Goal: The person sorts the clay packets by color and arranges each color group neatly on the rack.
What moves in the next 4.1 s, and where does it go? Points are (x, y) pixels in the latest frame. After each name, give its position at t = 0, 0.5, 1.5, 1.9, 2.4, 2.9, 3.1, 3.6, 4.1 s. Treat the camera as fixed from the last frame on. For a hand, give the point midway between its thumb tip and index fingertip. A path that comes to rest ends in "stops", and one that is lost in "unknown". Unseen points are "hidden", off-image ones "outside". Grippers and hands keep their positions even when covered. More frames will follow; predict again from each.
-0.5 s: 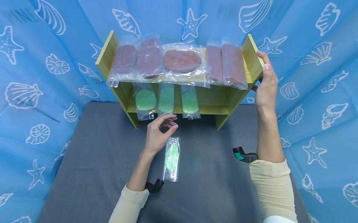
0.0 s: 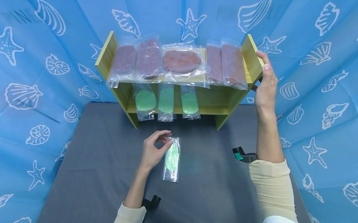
left hand: (175, 137) (169, 145) (170, 158) (174, 159) (174, 159) (175, 158) (175, 159) (177, 157) (178, 156)

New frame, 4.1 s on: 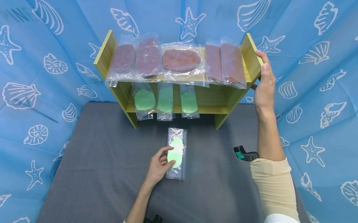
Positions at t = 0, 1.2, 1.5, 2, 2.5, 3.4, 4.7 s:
green clay packet: (176, 154) (176, 146) (176, 143) (180, 132) (183, 121) (193, 108) (214, 100)
left hand: (178, 156) (176, 147) (175, 145) (178, 137) (183, 126) (193, 110) (215, 98)

